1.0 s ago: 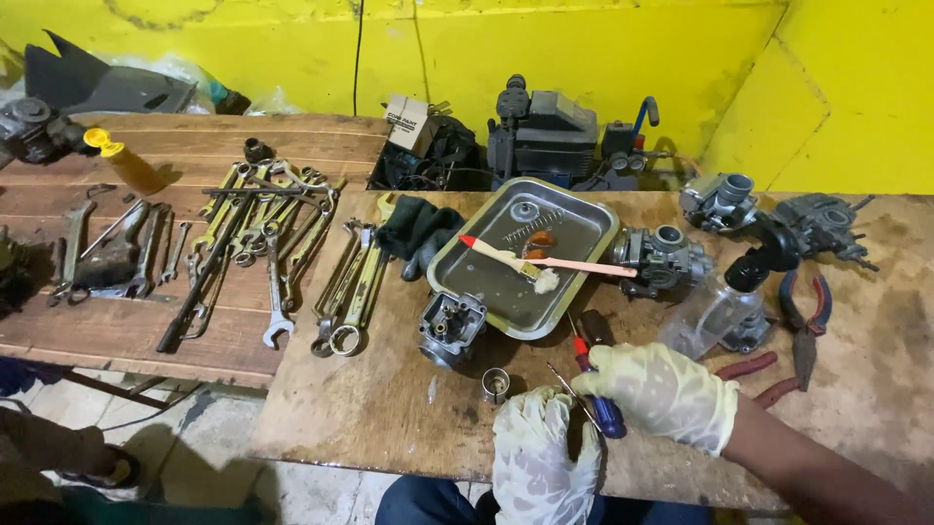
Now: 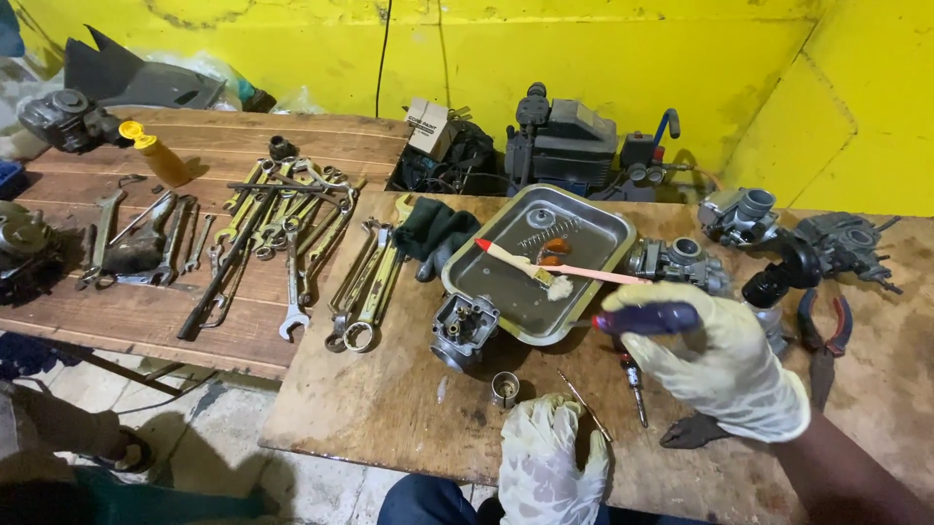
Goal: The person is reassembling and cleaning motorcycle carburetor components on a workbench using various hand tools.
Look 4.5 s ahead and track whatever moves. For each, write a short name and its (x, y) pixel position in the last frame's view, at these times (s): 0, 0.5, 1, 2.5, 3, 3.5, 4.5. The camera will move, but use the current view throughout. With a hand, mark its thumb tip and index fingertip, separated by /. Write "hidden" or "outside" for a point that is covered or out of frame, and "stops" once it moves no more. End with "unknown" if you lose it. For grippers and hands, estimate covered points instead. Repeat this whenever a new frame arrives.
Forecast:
purple-handled screwdriver: (636, 319) (525, 217) (510, 233) (498, 254) (496, 256) (491, 258) (499, 241)
right hand: (628, 340)/(620, 297) (520, 229)/(520, 160) (505, 244)/(498, 162) (498, 267)/(473, 192) (493, 269)/(477, 180) (494, 263)/(465, 196) (481, 240)/(478, 185)

